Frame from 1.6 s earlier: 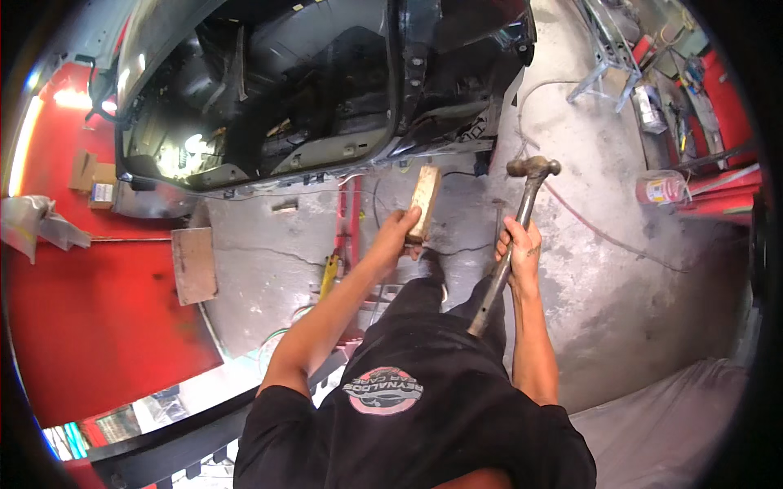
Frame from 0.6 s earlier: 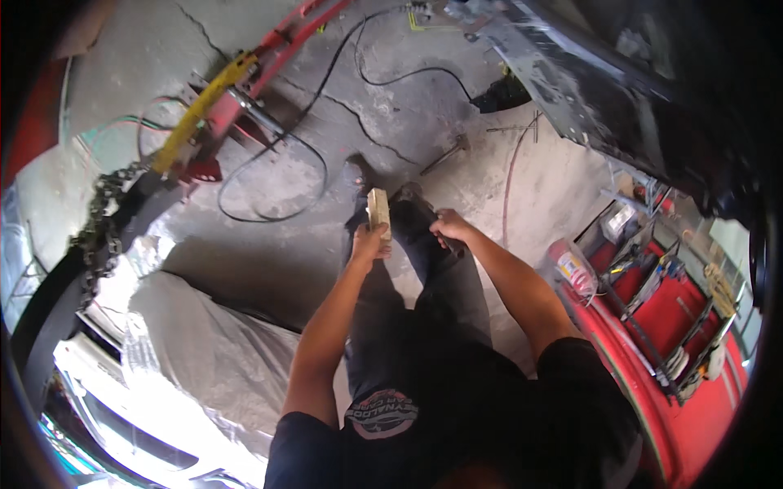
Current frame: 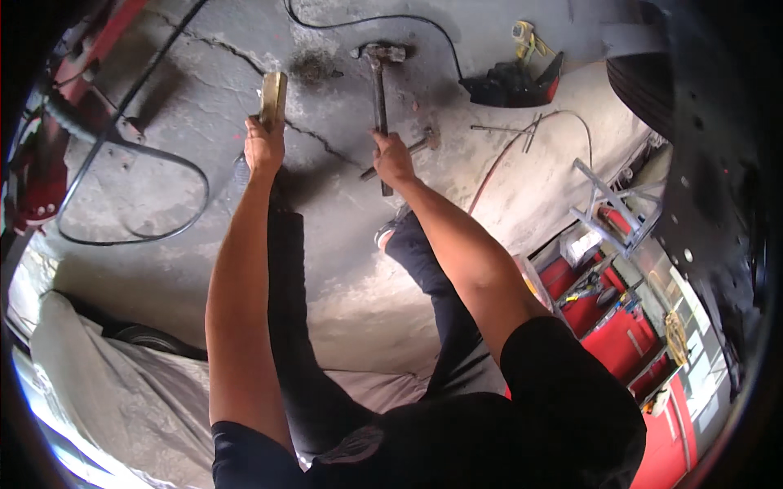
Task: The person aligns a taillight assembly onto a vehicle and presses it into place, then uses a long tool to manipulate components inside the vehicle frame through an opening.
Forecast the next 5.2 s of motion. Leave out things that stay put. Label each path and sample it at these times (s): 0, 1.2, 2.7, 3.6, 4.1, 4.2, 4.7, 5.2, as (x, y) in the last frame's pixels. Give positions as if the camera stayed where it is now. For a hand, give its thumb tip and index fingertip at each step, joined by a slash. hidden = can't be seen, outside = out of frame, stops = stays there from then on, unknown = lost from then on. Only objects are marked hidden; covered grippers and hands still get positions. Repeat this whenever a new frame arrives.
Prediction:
red and black taillight assembly: (514, 84) (526, 104) (507, 467) hidden hidden hidden hidden hidden
left hand: (283, 115)/(262, 117) (468, 139)/(453, 118) outside/(516, 428) unknown
right hand: (378, 149)/(371, 128) (533, 111)/(540, 107) (541, 283)/(530, 290) unknown

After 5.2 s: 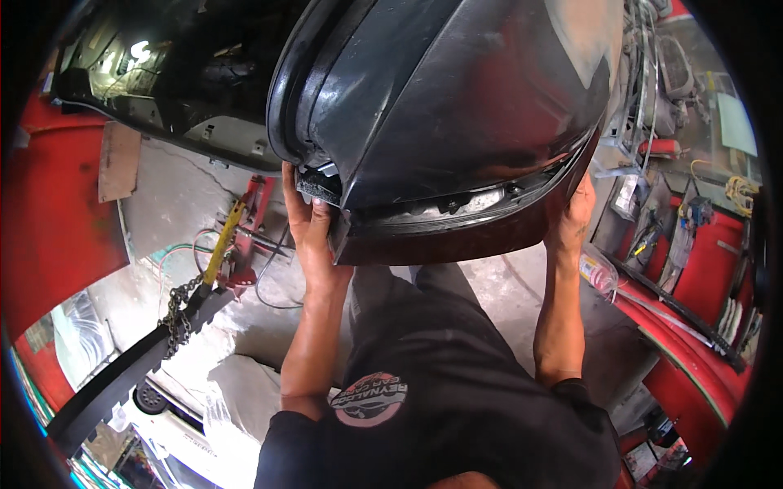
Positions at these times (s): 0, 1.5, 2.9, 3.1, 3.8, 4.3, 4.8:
red and black taillight assembly: (465, 232) (461, 177) (385, 247) (392, 241) (406, 239) (441, 183) (464, 168)
left hand: (321, 193)/(295, 161) (295, 171)/(300, 145) (373, 191)/(332, 144) (376, 189)/(331, 144) (369, 190)/(322, 149) (347, 214)/(289, 186) (313, 195)/(263, 158)
right hand: (584, 167)/(557, 146) (497, 202)/(568, 145) (540, 188)/(556, 156) (543, 182)/(566, 146) (539, 184)/(587, 137) (534, 184)/(589, 139) (528, 183)/(584, 139)

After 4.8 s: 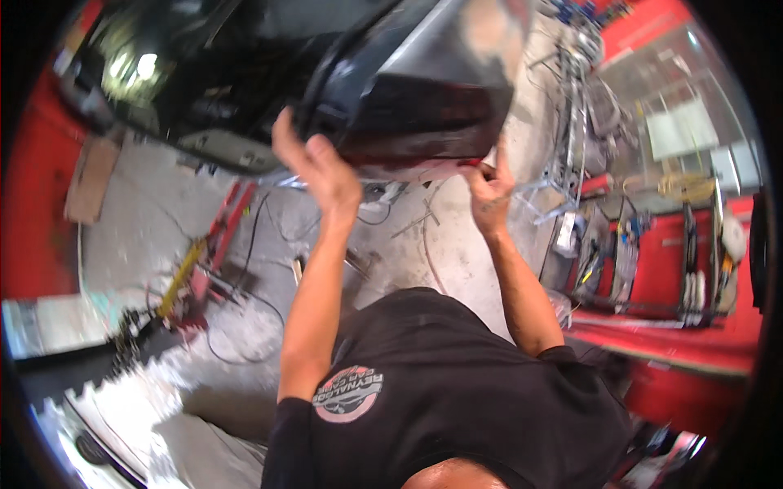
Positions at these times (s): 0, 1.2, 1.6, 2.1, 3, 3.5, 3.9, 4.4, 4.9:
red and black taillight assembly: (422, 128) (414, 142) (414, 142) (414, 142) (407, 136) stops
left hand: (323, 135)/(289, 112) (431, 206)/(436, 183) (435, 216)/(442, 201) (441, 201)/(444, 189) (329, 209)/(336, 207) (329, 127)/(326, 129) stops
right hand: (468, 164)/(505, 130) (459, 199)/(441, 189) (451, 198)/(436, 178) (450, 187)/(439, 173) (456, 157)/(452, 170) stops

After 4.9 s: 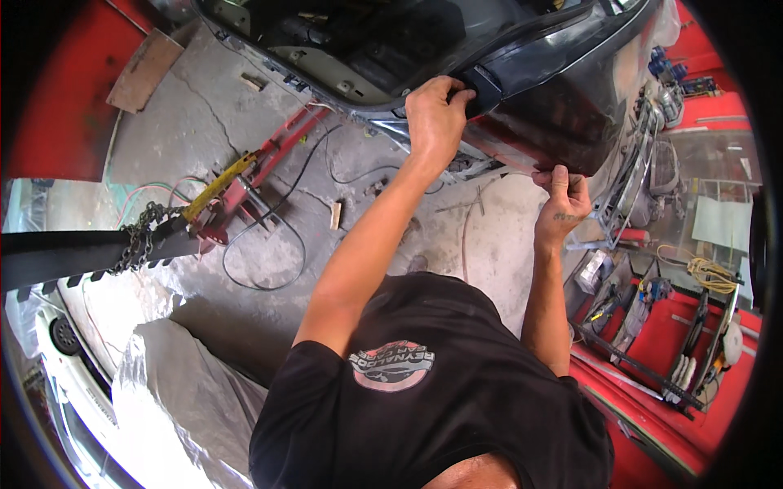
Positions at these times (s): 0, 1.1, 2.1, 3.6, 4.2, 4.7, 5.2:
left hand: (467, 90)/(460, 82) (471, 84)/(463, 78) (404, 133)/(407, 119) (451, 100)/(447, 95) (446, 101)/(442, 93) (451, 98)/(445, 97) (443, 100)/(440, 91)

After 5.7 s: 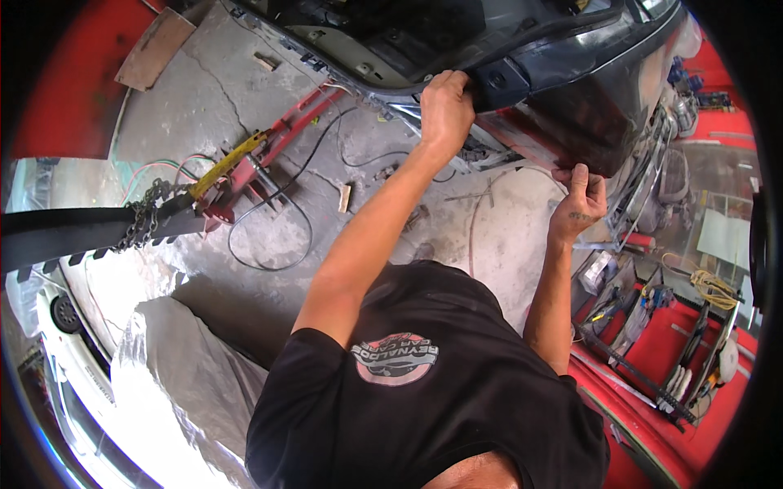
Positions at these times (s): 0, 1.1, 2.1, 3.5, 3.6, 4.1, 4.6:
red and black taillight assembly: (559, 130) (543, 133) (560, 133) stops
long T-handle socket wrench: (470, 196) (470, 196) hidden (524, 236) (519, 216) (525, 159) (533, 154)
left hand: (473, 83)/(467, 78) (453, 89)/(456, 81) (545, 144)/(521, 87) (528, 144)/(525, 135) (533, 141)/(519, 148) (580, 140)/(571, 183) (550, 163)/(556, 185)
right hand: (583, 162)/(573, 172) (568, 163)/(561, 177) (511, 200)/(510, 197) (545, 246)/(551, 237) (547, 232)/(556, 225) (540, 183)/(552, 175) (571, 169)/(571, 170)

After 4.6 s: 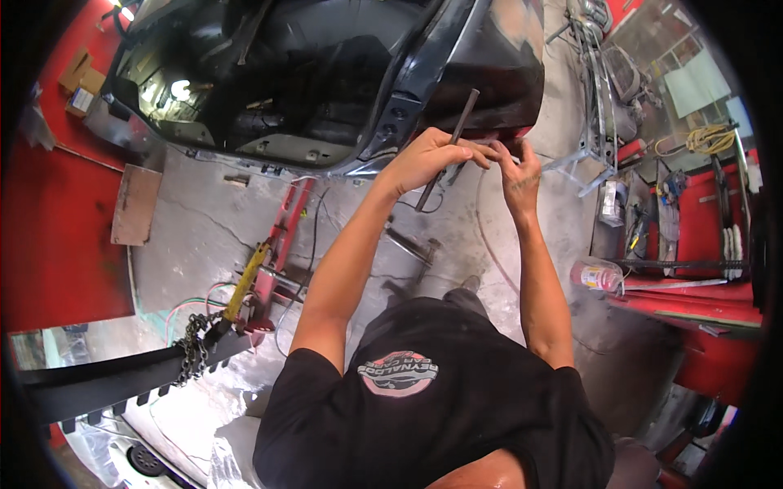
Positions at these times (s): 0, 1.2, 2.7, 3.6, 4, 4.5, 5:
red and black taillight assembly: (483, 110) (479, 107) (475, 111) (462, 116) (468, 109) stops
long T-handle socket wrench: (462, 149) (353, 213) (364, 205) (357, 216) (369, 216) (362, 221) (363, 215)
left hand: (466, 151)/(486, 163) (334, 264)/(338, 247) (345, 274)/(325, 264) (332, 284)/(320, 267) (349, 284)/(320, 273) (340, 292)/(331, 272) (342, 280)/(326, 269)
right hand: (499, 139)/(503, 140) (495, 130)/(489, 146) (489, 130)/(484, 149) (485, 128)/(478, 143) stops

